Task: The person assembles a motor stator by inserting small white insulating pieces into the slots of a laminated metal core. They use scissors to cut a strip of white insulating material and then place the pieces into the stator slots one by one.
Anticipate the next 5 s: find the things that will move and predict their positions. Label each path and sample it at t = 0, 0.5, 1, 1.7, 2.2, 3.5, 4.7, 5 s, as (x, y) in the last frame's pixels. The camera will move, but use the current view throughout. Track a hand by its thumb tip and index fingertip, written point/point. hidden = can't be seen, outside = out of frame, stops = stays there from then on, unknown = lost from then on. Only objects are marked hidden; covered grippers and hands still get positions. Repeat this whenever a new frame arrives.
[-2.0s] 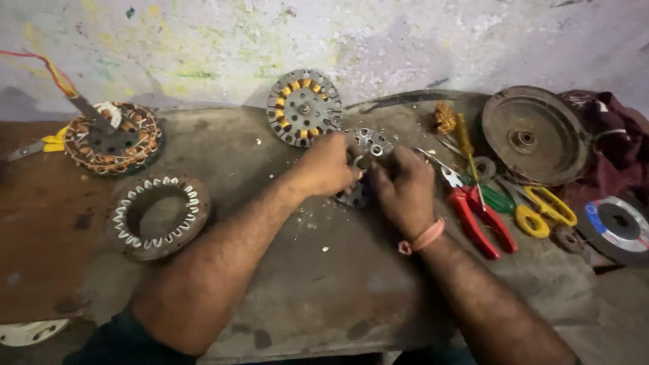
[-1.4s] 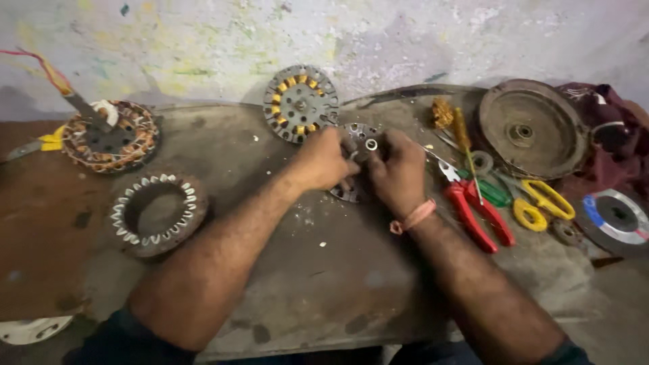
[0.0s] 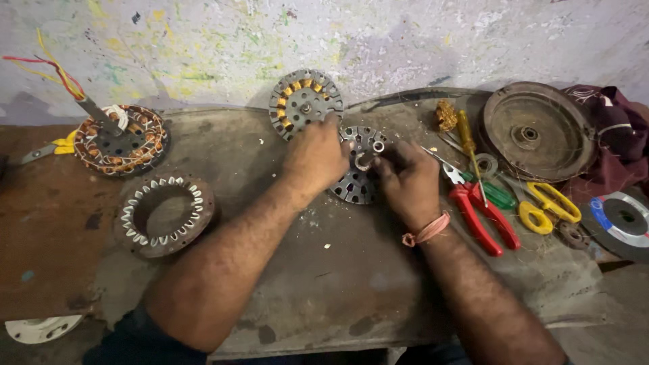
left hand: (350, 148)/(331, 125) (351, 132)/(331, 136) (357, 131)/(337, 129) (357, 129)/(336, 127) (359, 135)/(337, 131) (351, 130)/(334, 127) (359, 137)/(341, 129) (358, 138)/(342, 134)

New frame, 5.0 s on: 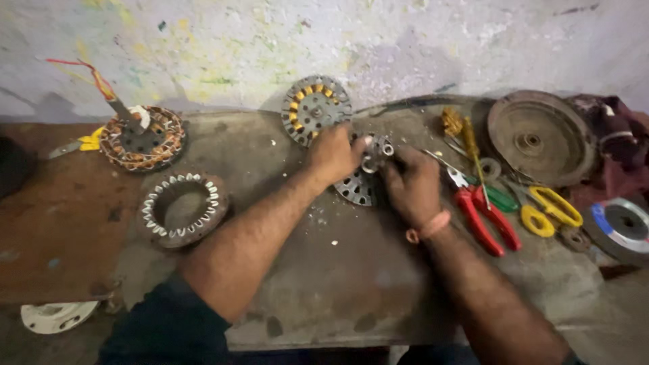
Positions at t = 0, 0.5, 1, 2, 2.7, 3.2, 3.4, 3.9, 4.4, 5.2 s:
left hand: (365, 142)/(350, 138) (369, 138)/(364, 128) (371, 137)/(365, 125) (367, 136)/(365, 129) (367, 137)/(362, 131) (368, 136)/(359, 126) (363, 138)/(355, 135) (363, 137)/(353, 132) (363, 135)/(353, 128) (363, 138)/(353, 133)
right hand: (384, 166)/(387, 160) (382, 158)/(376, 145) (404, 154)/(411, 132) (382, 167)/(385, 158) (384, 164)/(391, 159) (382, 167)/(389, 164) (377, 160)/(385, 154) (378, 160)/(380, 152) (379, 161)/(381, 158) (381, 166)/(374, 150)

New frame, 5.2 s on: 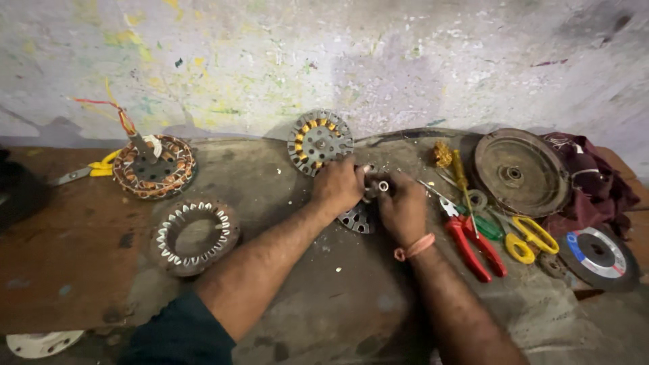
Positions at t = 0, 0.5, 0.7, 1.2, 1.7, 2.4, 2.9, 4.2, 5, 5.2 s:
gray slotted stator core with shaft: (367, 199) (368, 193) (368, 195) (368, 194) (372, 197) (370, 194) (371, 197) (374, 187) stops
left hand: (366, 167)/(356, 162) (361, 165)/(348, 161) (358, 167)/(345, 164) (357, 167)/(344, 166) (372, 168)/(368, 154) (365, 167)/(354, 168) (366, 168)/(350, 170) (358, 161)/(347, 161) stops
right hand: (384, 194)/(377, 180) (382, 192)/(382, 188) (385, 186)/(383, 177) (389, 178)/(387, 170) (402, 183)/(402, 178) (388, 194)/(384, 189) (387, 193)/(379, 186) (391, 177)/(385, 170) (388, 188)/(386, 181) (389, 187)/(392, 179)

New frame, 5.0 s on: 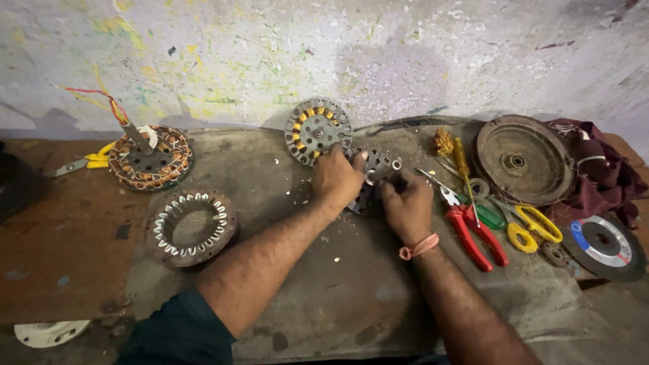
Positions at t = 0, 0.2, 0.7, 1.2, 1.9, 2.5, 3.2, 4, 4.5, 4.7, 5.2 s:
left hand: (364, 155)/(343, 154) (363, 156)/(343, 153) (360, 156)/(341, 157) (360, 159)/(340, 157) (355, 169)/(330, 150) (357, 155)/(343, 152) (357, 159)/(341, 159) (356, 157)/(347, 149) (349, 164)/(331, 164) (360, 152)/(342, 150) (358, 159)/(343, 151)
right hand: (385, 181)/(383, 174) (387, 180)/(389, 172) (383, 180)/(385, 182) (387, 176)/(381, 169) (391, 178)/(393, 178) (388, 178)/(384, 174) (389, 179)/(386, 170) (413, 176)/(411, 175) (391, 177)/(389, 169) (385, 179)/(379, 169) (386, 178)/(383, 174)

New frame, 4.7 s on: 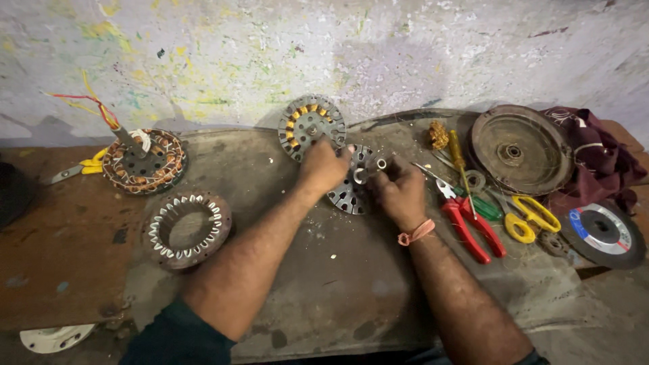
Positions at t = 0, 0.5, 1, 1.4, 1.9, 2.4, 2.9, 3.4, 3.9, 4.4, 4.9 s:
left hand: (352, 147)/(334, 146) (350, 153)/(335, 146) (350, 152)/(333, 142) (350, 154)/(334, 147) (341, 153)/(330, 142) (345, 157)/(316, 138) (355, 153)/(336, 153) (353, 155)/(333, 158) (352, 154)/(333, 159) (338, 163)/(325, 153) (351, 151)/(334, 149)
right hand: (378, 173)/(372, 163) (378, 171)/(375, 168) (374, 176)/(373, 169) (376, 175)/(379, 175) (388, 175)/(388, 176) (384, 172)/(385, 169) (375, 178)/(375, 173) (375, 177)/(372, 176) (373, 175)/(371, 172) (394, 165)/(395, 163) (370, 181)/(372, 176)

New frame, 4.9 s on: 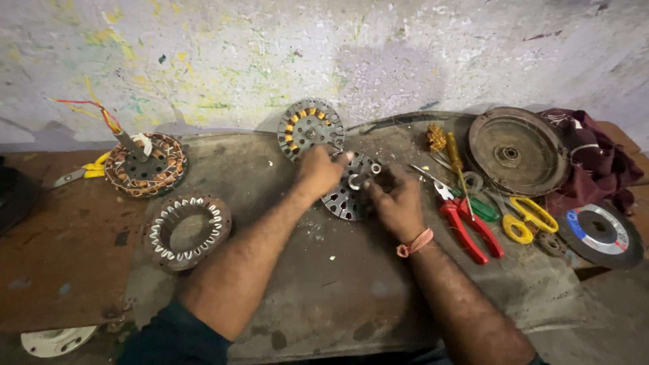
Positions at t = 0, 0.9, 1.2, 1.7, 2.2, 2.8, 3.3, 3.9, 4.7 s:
right hand: (369, 184)/(371, 180) (373, 179)/(372, 174) (371, 181)/(373, 179) (374, 177)/(373, 170) (372, 177)/(374, 172) (367, 175)/(363, 169) (368, 182)/(367, 179) (388, 178)/(392, 178) (370, 180)/(376, 181)

